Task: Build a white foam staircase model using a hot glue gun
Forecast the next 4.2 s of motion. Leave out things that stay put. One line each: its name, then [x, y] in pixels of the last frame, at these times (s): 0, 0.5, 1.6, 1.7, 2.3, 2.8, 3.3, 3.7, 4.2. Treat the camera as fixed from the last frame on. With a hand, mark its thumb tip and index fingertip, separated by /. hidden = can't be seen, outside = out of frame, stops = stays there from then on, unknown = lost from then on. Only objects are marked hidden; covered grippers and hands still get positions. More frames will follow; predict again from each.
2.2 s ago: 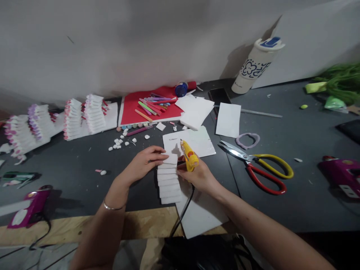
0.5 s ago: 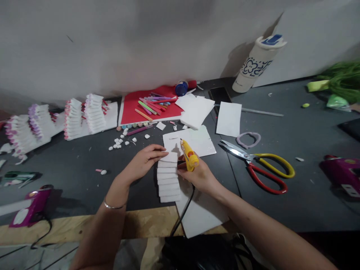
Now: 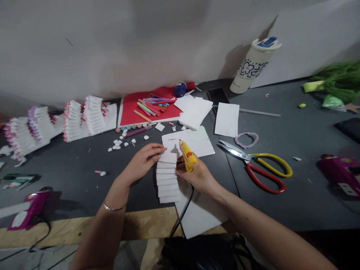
yellow hot glue gun: [188, 156] [190, 157] [195, 153] [196, 153] stops
left hand: [160, 155]/[166, 151] [167, 155]/[168, 149] [164, 153]/[166, 147] [162, 156]/[167, 153] [168, 170]/[169, 168] [167, 163]/[169, 167] [167, 164]/[169, 166] [168, 159]/[168, 161] [173, 159]/[172, 158]
right hand: [177, 173]/[180, 162] [176, 173]/[179, 161] [178, 166]/[183, 157] [179, 164]/[185, 157] [182, 161]/[187, 155] [181, 162]/[187, 156] [179, 167]/[186, 158] stops

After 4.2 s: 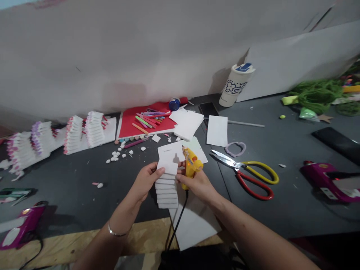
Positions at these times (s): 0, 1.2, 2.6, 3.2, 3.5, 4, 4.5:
white foam staircase model: [167, 185] [166, 183] [153, 173] [150, 172] [150, 172] [150, 175] [151, 172]
left hand: [168, 169]/[167, 168] [164, 170]/[163, 165] [141, 167]/[136, 157] [153, 206]/[156, 193] [152, 206]/[155, 194] [146, 198]/[147, 190] [156, 172]/[143, 157]
right hand: [174, 178]/[179, 167] [180, 168]/[185, 163] [182, 169]/[186, 165] [182, 170]/[187, 166] [181, 171]/[186, 167] [185, 166]/[187, 167] [178, 175]/[182, 169]

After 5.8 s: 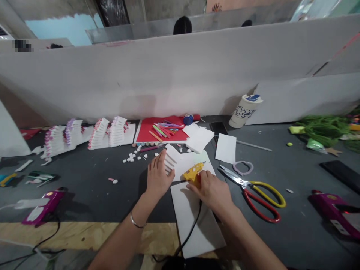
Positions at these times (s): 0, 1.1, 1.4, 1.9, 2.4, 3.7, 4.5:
right hand: [190, 184]/[201, 180] [176, 160]/[181, 163] stops

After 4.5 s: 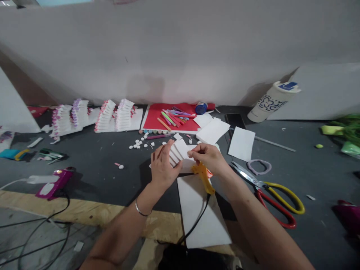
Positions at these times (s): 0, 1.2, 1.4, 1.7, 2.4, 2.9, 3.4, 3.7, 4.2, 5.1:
white foam staircase model: [175, 154] [174, 152] [175, 152] [175, 153] [177, 156] [182, 154] [171, 151] [159, 172] [166, 160] [166, 160]
left hand: [178, 160]/[172, 141] [178, 159]/[172, 141] [178, 159]/[172, 140] [178, 159]/[172, 140] [175, 153]/[164, 137] [180, 155]/[183, 152] [172, 156]/[169, 150] [161, 178]/[157, 171] [151, 198]/[156, 194] [161, 187]/[165, 179]
right hand: [187, 153]/[192, 156] [186, 152]/[192, 156] [186, 152]/[192, 156] [186, 152]/[192, 156] [186, 149]/[187, 154] [192, 142]/[191, 148] [206, 142]/[201, 139] [218, 161]/[213, 155] [228, 162]/[224, 162] [222, 167]/[217, 166]

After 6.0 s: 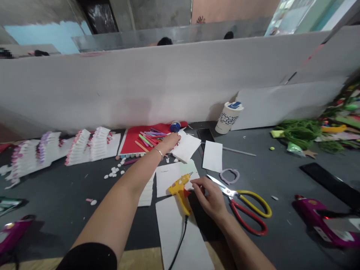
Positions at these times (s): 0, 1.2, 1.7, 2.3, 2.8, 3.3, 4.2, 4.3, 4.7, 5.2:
white foam staircase model: [147, 191] [147, 191] [147, 191] [147, 191] [147, 191] [147, 191] [147, 191] [146, 188] [147, 180] [166, 174]
yellow hot glue gun: [180, 189] [180, 189] [180, 189] [180, 189] [180, 189] [180, 189] [180, 189] [180, 189] [181, 190] [197, 189]
stack of white foam sheets: [186, 148] [154, 129] [142, 146] [151, 132] [154, 132] [150, 135] stops
thin white foam sheets: [182, 135] [182, 135] [183, 138] [142, 119] [154, 128] [150, 131] stops
left hand: [176, 142]/[180, 143] [156, 130]/[161, 127] [139, 142]/[145, 136] [150, 128]/[149, 123] [153, 128]/[148, 126] [121, 203]/[124, 204] [139, 203]/[143, 195] [142, 198]/[140, 187] [150, 191]/[137, 174] [169, 186]/[158, 166]
right hand: [195, 185]/[190, 185] [193, 168]/[191, 170] [192, 147]/[190, 144] [184, 131]/[182, 133] [183, 141]/[186, 139] [186, 149]/[186, 151] [204, 194]/[201, 190] [200, 196]/[199, 194] [183, 210]/[184, 192] [197, 208]/[199, 194]

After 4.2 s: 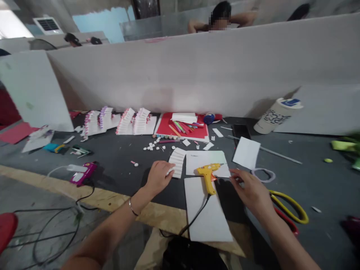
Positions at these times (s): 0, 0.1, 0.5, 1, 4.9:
white foam staircase model: [177, 163] [176, 161] [177, 155] [196, 155] hidden
yellow hot glue gun: [208, 174] [208, 174] [208, 170] [227, 172] [238, 194]
scissors with red and yellow handles: [267, 198] [267, 198] [267, 198] [267, 198] [321, 182]
left hand: [171, 171]/[174, 166] [173, 168]/[172, 159] [179, 165]/[170, 149] [196, 165]/[190, 146] unknown
right hand: [232, 178]/[228, 175] [228, 179]/[225, 178] [208, 186]/[211, 173] [222, 188]/[226, 177] [336, 187]/[310, 167]

